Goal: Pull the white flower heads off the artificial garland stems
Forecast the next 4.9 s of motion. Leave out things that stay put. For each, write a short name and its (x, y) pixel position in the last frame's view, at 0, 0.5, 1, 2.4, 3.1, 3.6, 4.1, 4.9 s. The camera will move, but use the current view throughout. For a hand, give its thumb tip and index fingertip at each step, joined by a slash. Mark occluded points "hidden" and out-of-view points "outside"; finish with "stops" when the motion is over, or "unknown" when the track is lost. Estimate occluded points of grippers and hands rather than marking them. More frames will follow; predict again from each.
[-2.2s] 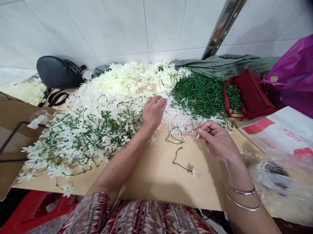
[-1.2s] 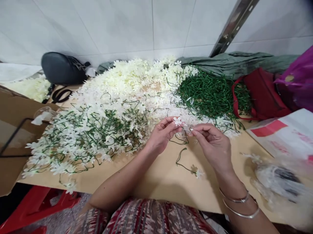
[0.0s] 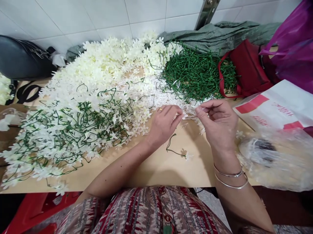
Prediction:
green stem with white flower: (172, 150) (172, 150) (172, 150) (173, 153) (157, 153) (158, 155) (159, 137) (164, 138)
white flower head: (183, 115) (181, 111) (184, 112) (192, 110) (184, 119) (186, 120) (186, 116) (173, 127)
left hand: (182, 115)/(180, 116) (179, 113)/(179, 108) (181, 116)/(184, 115) (173, 137)/(171, 138) (153, 135)/(154, 137) (156, 135)/(157, 137) (162, 125)/(160, 124) (169, 128)/(168, 129)
right hand: (195, 108)/(201, 107) (183, 114)/(190, 114) (182, 115)/(182, 108) (192, 110)/(194, 107) (184, 116)/(187, 114) (185, 118)/(190, 116) (183, 115)/(185, 113) (171, 128)/(172, 127)

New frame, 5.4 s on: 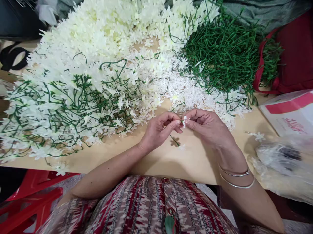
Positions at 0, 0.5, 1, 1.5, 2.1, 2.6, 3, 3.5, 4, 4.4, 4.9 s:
white flower head: hidden hidden hidden hidden hidden hidden hidden (172, 111) (184, 113) stops
left hand: (184, 122)/(180, 124) (185, 123)/(181, 123) (185, 124)/(182, 130) (182, 123)/(181, 135) (186, 122)/(185, 135) (83, 84)/(51, 50) (167, 112)/(171, 108) (171, 111)/(171, 111) (185, 115)/(181, 112) stops
right hand: (181, 122)/(184, 121) (183, 123)/(188, 121) (184, 125)/(187, 121) (183, 126)/(186, 125) (183, 123)/(189, 117) (183, 120)/(184, 122) (182, 118)/(182, 118) (177, 124)/(183, 129) (203, 106)/(202, 106) (198, 107)/(199, 103) (196, 111)/(196, 110)

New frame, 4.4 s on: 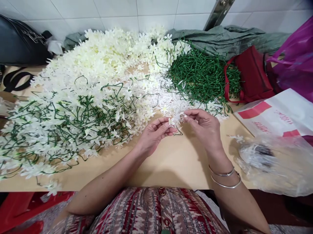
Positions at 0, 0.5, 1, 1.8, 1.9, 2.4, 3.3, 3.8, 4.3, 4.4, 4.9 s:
white flower head: (172, 121) (171, 122) (171, 124) (170, 123) (171, 123) (172, 124) (169, 124) (207, 110) (196, 112) (190, 116) (181, 126)
thin green stem: (160, 129) (160, 129) (160, 129) (160, 129) (160, 129) (160, 129) (160, 129) (160, 129) (160, 131) (160, 128) (164, 139)
left hand: (172, 125)/(169, 121) (172, 124)/(170, 121) (172, 126)/(171, 122) (173, 125)/(174, 121) (174, 125)/(174, 121) (172, 128)/(176, 123) (169, 126)/(169, 125) (160, 119)/(163, 115) (163, 120)/(165, 119) (165, 120)/(167, 116) (174, 126)/(174, 125)
right hand: (185, 117)/(185, 113) (182, 120)/(182, 119) (174, 124)/(175, 124) (172, 124)/(173, 125) (173, 124)/(173, 125) (174, 124)/(174, 123) (173, 129)/(169, 129) (204, 110)/(209, 110) (193, 113)/(196, 113) (187, 117)/(190, 115) (179, 128)/(179, 125)

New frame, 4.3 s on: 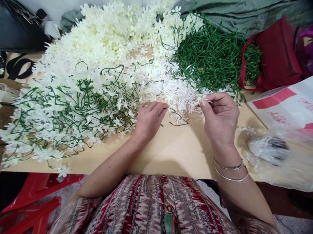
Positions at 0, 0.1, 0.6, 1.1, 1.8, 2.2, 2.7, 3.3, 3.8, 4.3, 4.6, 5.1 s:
white flower head: (203, 99) (196, 103) (186, 114) (183, 115) (182, 115) (180, 115) (181, 115) (180, 116) (179, 118) (182, 114) (181, 116) (178, 118)
thin green stem: (162, 120) (163, 117) (168, 128) (169, 131) (172, 132) (170, 134) (171, 133) (170, 133) (168, 135) (171, 133) (168, 135) (167, 135)
left hand: (167, 109)/(168, 108) (168, 109)/(170, 104) (177, 114)/(178, 114) (180, 116)/(179, 118) (179, 118)/(179, 116) (177, 118)/(176, 119) (179, 119)/(177, 117) (178, 119)/(175, 121) (177, 120)/(176, 122) (179, 120)/(178, 121) (177, 120)/(179, 124) (175, 121)/(177, 126)
right hand: (199, 101)/(203, 101) (193, 105)/(196, 103) (183, 116)/(183, 113) (180, 117)/(181, 115) (179, 117)/(182, 115) (177, 117)/(181, 117) (180, 117)/(181, 116) (178, 117)/(181, 117) (176, 119)/(181, 119) (180, 117)/(183, 116) (178, 118)/(182, 118) (176, 119)/(179, 120)

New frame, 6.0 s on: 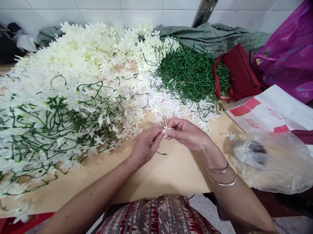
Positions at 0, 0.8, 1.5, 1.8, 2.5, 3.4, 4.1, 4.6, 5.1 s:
white flower head: hidden hidden hidden hidden (159, 123) (162, 121) (166, 124) (187, 115) (182, 117)
left hand: (164, 133)/(166, 141) (154, 124)/(154, 115) (158, 129)/(162, 121) (151, 123)/(154, 118) (159, 123)/(158, 124) (160, 123)/(158, 124) (165, 128)/(167, 129) (147, 129)/(149, 125) (156, 134)/(154, 135)
right hand: (164, 133)/(169, 133) (172, 120)/(174, 120) (187, 111)/(191, 109) (184, 113)/(187, 110) (186, 111)/(191, 104) (172, 126)/(178, 124) (167, 128)/(167, 120) (186, 116)/(189, 115) (181, 116)/(185, 117)

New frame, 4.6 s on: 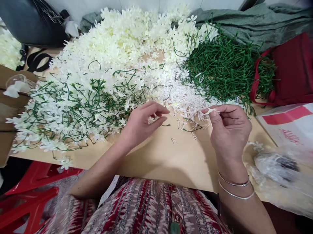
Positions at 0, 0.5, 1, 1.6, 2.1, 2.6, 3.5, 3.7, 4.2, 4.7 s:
thin green stem: hidden hidden hidden (173, 119) (168, 133) (169, 135) (170, 134) (170, 134) (170, 134) (172, 134)
white flower head: (210, 111) (204, 112) (200, 113) (197, 115) (184, 123) (182, 124) (178, 124) (178, 124) (183, 122) (181, 124)
left hand: (167, 118)/(169, 115) (172, 125)/(170, 126) (173, 125)/(170, 124) (174, 119)/(171, 121) (178, 122)/(177, 119) (180, 124)/(176, 124) (180, 123)/(176, 127) (180, 124)/(176, 127) (180, 124)/(178, 124) (179, 124)/(178, 133)
right hand: (209, 111)/(213, 111) (204, 111)/(208, 112) (200, 112)/(204, 112) (196, 114)/(199, 114) (182, 122)/(184, 121) (180, 124)/(184, 123) (176, 123)/(179, 125) stops

